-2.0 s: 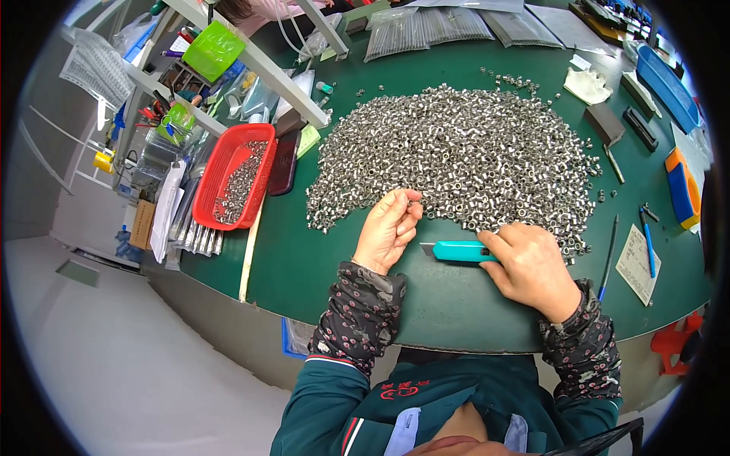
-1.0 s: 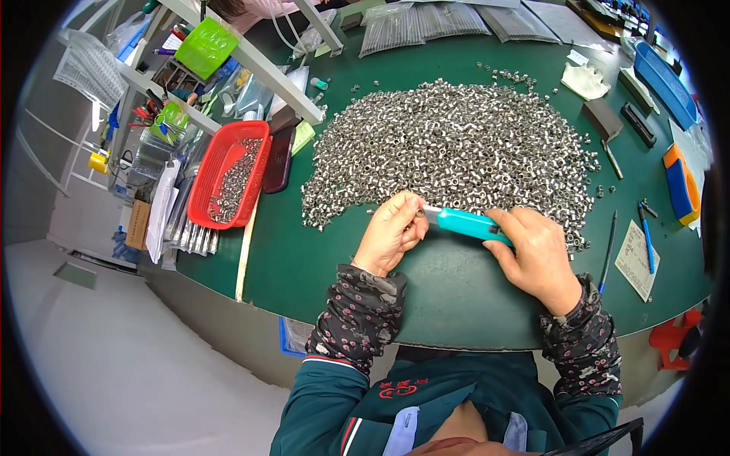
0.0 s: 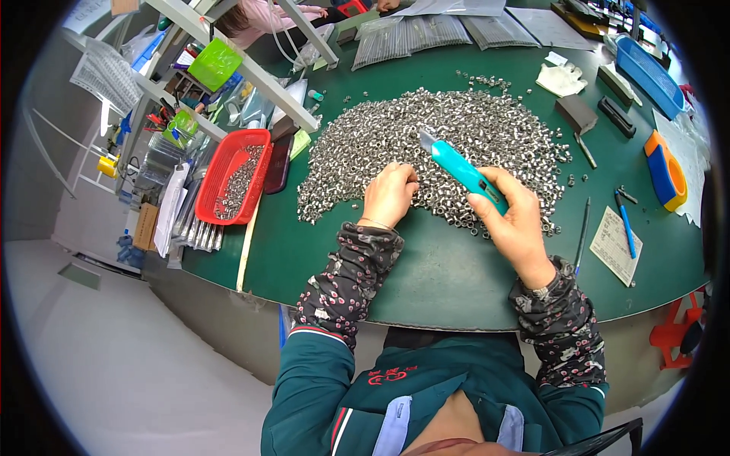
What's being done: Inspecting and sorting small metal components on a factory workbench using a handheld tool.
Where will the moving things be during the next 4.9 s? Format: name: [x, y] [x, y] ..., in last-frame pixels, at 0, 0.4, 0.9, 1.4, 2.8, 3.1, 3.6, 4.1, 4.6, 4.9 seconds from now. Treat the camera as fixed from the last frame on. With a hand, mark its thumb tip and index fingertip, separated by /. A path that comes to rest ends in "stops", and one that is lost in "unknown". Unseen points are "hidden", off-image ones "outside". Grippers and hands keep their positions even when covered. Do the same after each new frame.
teal utility knife: [465, 173] [462, 171] [468, 232] [451, 276] [458, 276] stops
left hand: [415, 187]/[411, 181] [385, 178]/[387, 164] [243, 182]/[250, 181] [304, 245]/[299, 229] [391, 219]/[387, 199] [381, 219]/[381, 203] [384, 219]/[384, 203] [380, 220]/[378, 205] [384, 217]/[379, 216] [390, 222]/[372, 201]
right hand: [471, 200]/[478, 178] [469, 198]/[473, 179] [479, 254]/[479, 235] [477, 290]/[477, 269] unknown

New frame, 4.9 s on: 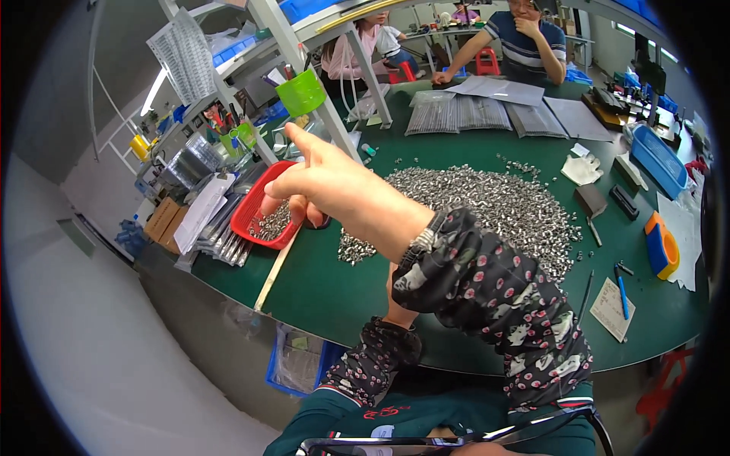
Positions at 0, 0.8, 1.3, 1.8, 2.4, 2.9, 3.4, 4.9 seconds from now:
teal utility knife: [482, 325] [482, 325] [482, 325] [482, 325] [475, 325] [483, 323] [483, 323] [619, 291]
pile of small metal rings: [468, 205] [468, 205] [468, 205] [468, 205] [468, 205] [468, 205] [468, 205] [473, 220]
left hand: [427, 274]/[413, 254] [419, 266]/[413, 245] [413, 258]/[406, 243] [419, 263]/[410, 247] [412, 263]/[405, 246] [405, 263]/[398, 245] [409, 261]/[402, 247] [503, 240]/[517, 217]
right hand: [272, 190]/[299, 136] [454, 173]/[447, 151] [606, 148]/[557, 132] [653, 142]/[597, 81] [484, 337]/[484, 312] outside/[567, 454] unknown

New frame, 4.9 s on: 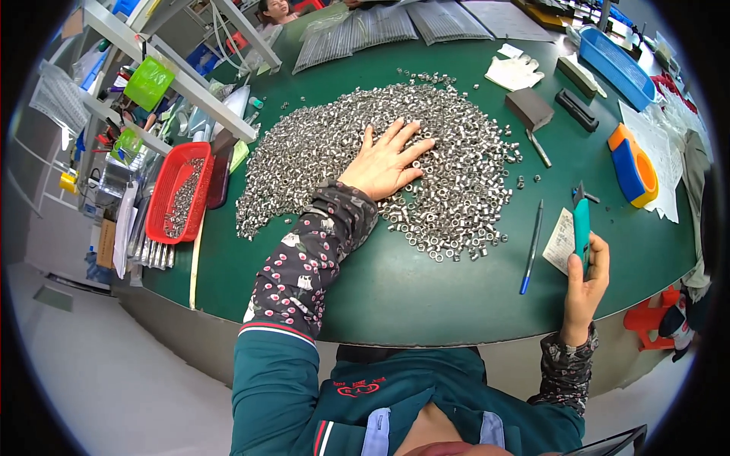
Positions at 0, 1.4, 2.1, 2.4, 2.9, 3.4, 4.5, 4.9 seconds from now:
teal utility knife: [582, 231] [589, 237] [608, 239] [614, 239] [620, 239] [626, 236] [647, 305] [645, 299]
pile of small metal rings: [376, 154] [376, 139] [382, 146] stops
left hand: [417, 172]/[430, 141] [448, 185]/[459, 165] [540, 205]/[557, 188] [528, 190]/[533, 183] [523, 180]/[524, 177] [576, 190]/[578, 189] [610, 218]/[622, 214] [616, 210]/[613, 209]
right hand: [572, 255]/[583, 239] [575, 262]/[586, 245] [592, 258]/[594, 243] [599, 257]/[598, 244] [598, 262]/[599, 248] [609, 257]/[601, 247] [627, 286]/[617, 280] [618, 277]/[612, 275]

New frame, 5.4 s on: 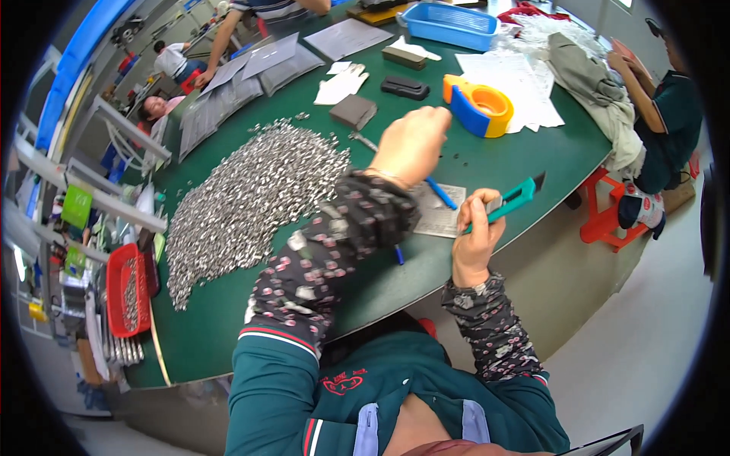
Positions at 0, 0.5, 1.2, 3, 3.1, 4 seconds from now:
teal utility knife: [508, 202] [401, 204] stops
blue-handled deburring tool: [439, 192] [439, 192] [444, 112] [263, 259] stops
small metal ring: hidden [256, 262] [203, 261] [233, 260] [233, 260] [242, 263]
left hand: [441, 140]/[440, 131] [248, 265]/[250, 255] [196, 264]/[200, 256] [228, 263]/[232, 256] [229, 263]/[233, 256] [235, 263]/[241, 261]
right hand: [475, 201]/[471, 203] [428, 215]/[429, 197] [443, 130]/[450, 120] [273, 264]/[259, 253] [273, 264]/[259, 253] [279, 263]/[262, 256]

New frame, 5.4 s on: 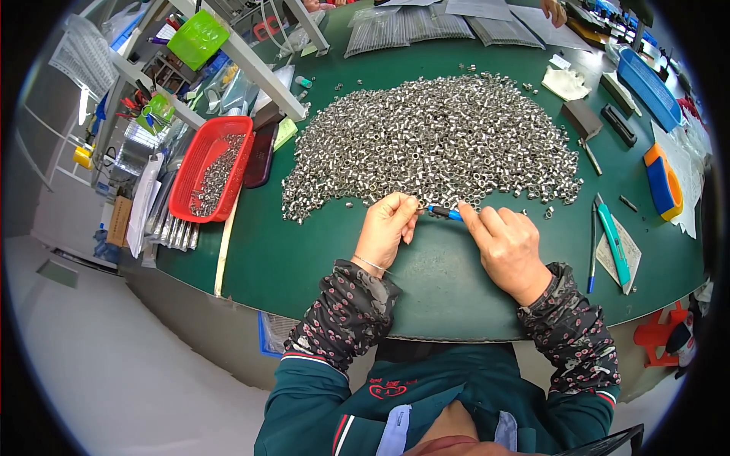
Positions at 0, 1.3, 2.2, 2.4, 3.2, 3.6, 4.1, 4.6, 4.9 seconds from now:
blue-handled deburring tool: [456, 215] [464, 214] [468, 218] [468, 217] [464, 216] [466, 215] [467, 215] [480, 203] [470, 210]
small metal ring: [420, 204] [424, 212] [427, 215] [425, 215] [423, 220] [423, 223] [426, 228] [414, 205] [413, 201]
left hand: [413, 199]/[418, 210] [415, 202]/[422, 216] [421, 204]/[427, 220] [420, 204]/[425, 220] [418, 206]/[420, 227] [423, 208]/[419, 232] [426, 212]/[418, 243] [405, 200]/[418, 207] [405, 201]/[411, 197]
right hand: [482, 233]/[467, 207] [475, 222]/[477, 211] [478, 224]/[476, 214] [477, 224]/[477, 213] [483, 222]/[474, 209] [487, 222]/[475, 206] [488, 225]/[475, 205] [490, 212]/[489, 197] [481, 222]/[477, 206]

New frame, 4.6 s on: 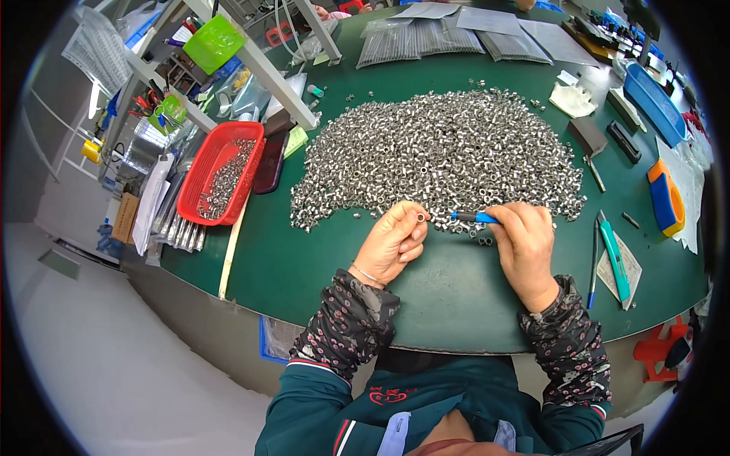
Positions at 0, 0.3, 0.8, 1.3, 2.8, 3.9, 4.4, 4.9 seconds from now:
blue-handled deburring tool: [485, 218] [475, 224] [468, 231] [465, 231] [466, 227] [468, 229] [468, 227] [464, 232]
right hand: [494, 227]/[493, 212] [485, 236]/[482, 220] [477, 243]/[470, 223] [478, 244]/[464, 218] [480, 240]/[462, 215] [479, 248]/[466, 223] [481, 243]/[469, 219] [481, 249]/[469, 226]

